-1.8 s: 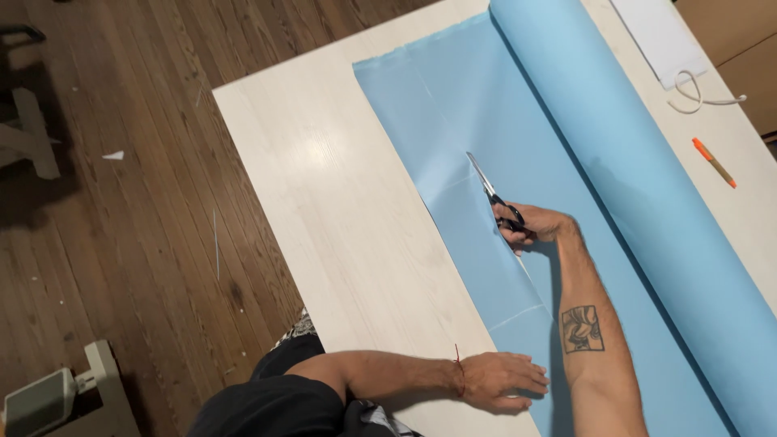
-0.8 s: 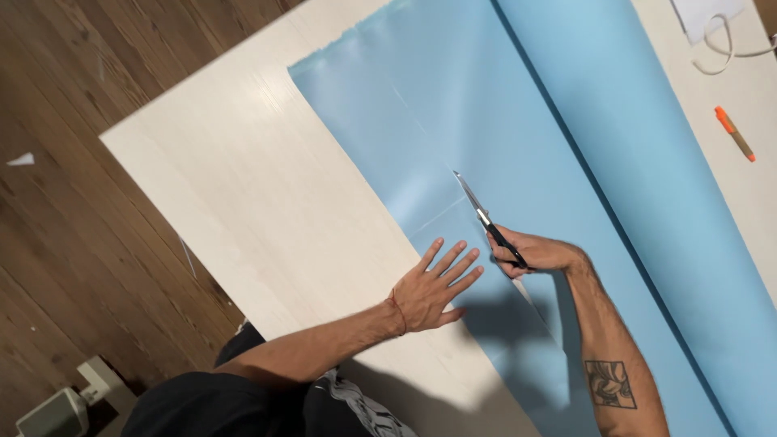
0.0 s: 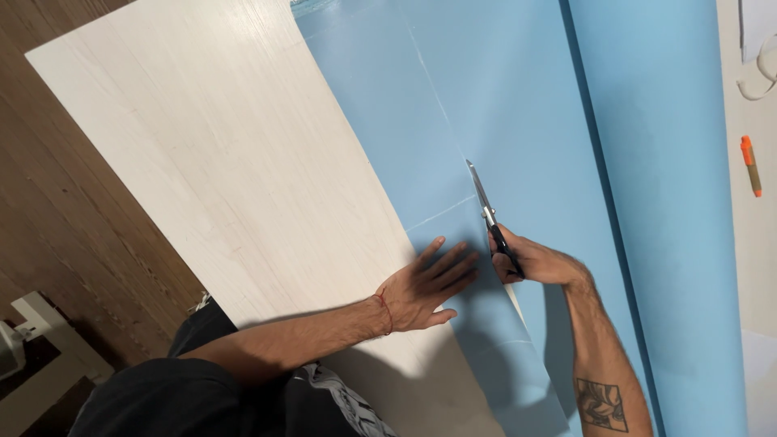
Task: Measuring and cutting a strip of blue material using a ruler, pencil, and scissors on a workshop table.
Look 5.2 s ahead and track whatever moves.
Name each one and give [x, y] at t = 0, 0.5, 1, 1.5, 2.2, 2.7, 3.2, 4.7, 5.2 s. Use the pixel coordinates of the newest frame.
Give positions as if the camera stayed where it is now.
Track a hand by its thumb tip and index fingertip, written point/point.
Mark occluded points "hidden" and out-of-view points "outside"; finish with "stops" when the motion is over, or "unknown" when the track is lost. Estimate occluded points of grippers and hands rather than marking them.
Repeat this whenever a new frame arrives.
black-handled scissors: [490, 220] [488, 210] [483, 199] [479, 185] [471, 164] [465, 148] [459, 131] [433, 75] [415, 29]
pink tailor's chalk: hidden hidden hidden hidden hidden hidden hidden [461, 160] [445, 124]
right hand: [489, 258]/[488, 256] [488, 251]/[486, 249] [481, 239]/[479, 237] [475, 224]/[478, 223] [467, 200]/[472, 204] [463, 184]/[470, 193] [455, 166]/[459, 177] [431, 113]/[435, 122] [412, 69]/[418, 81]

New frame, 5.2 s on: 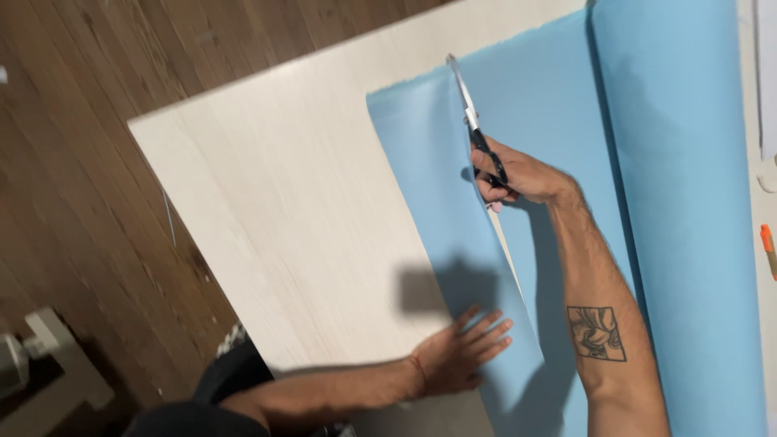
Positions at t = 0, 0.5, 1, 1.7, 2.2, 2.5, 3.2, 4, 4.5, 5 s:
black-handled scissors: [474, 123] [504, 49] [586, 382] outside outside [299, 408] [225, 174] [245, 157] [248, 156] [253, 154]
long blue fabric strip: [467, 279] [467, 279] [464, 371] outside outside outside [421, 300] [419, 297] [418, 290] [415, 290]
pink tailor's chalk: [494, 206] [471, 95] [514, 368] outside outside [258, 398] hidden hidden hidden hidden
left hand: [478, 382]/[508, 339] [470, 388]/[501, 348] [418, 407]/[454, 375] [389, 403]/[432, 379] [339, 261]/[343, 250] [290, 115]/[280, 68] [304, 109]/[311, 112] [295, 120]/[272, 125] [295, 120]/[269, 117] [295, 120]/[269, 118]
right hand: [470, 158]/[470, 163] [491, 79]/[490, 100] outside/[524, 380] outside outside [268, 409]/[265, 386] [197, 164]/[163, 176] [213, 139]/[168, 167] [215, 143]/[204, 152] [222, 139]/[211, 149]

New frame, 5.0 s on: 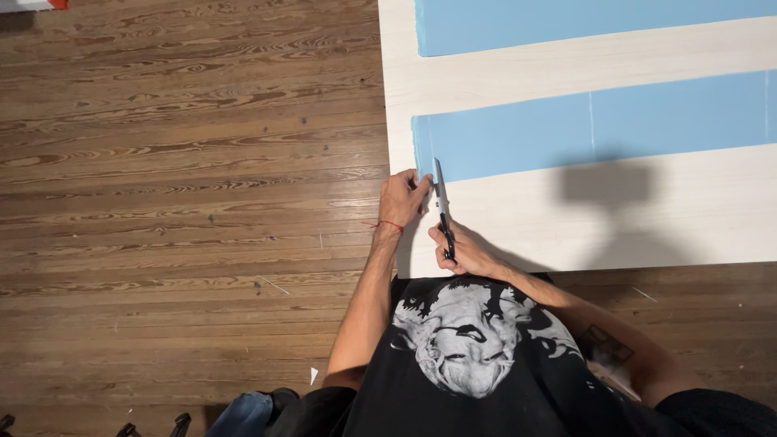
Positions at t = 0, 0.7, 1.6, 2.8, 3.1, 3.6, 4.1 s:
black-handled scissors: [444, 212] [442, 199] [440, 191] [439, 172] [438, 167] [438, 160] [429, 180]
right hand: [432, 226]/[432, 238] [430, 208]/[431, 224] [430, 198]/[430, 218] [424, 182]/[423, 195] [423, 175]/[424, 193] [425, 167]/[424, 192] [415, 182]/[418, 212]

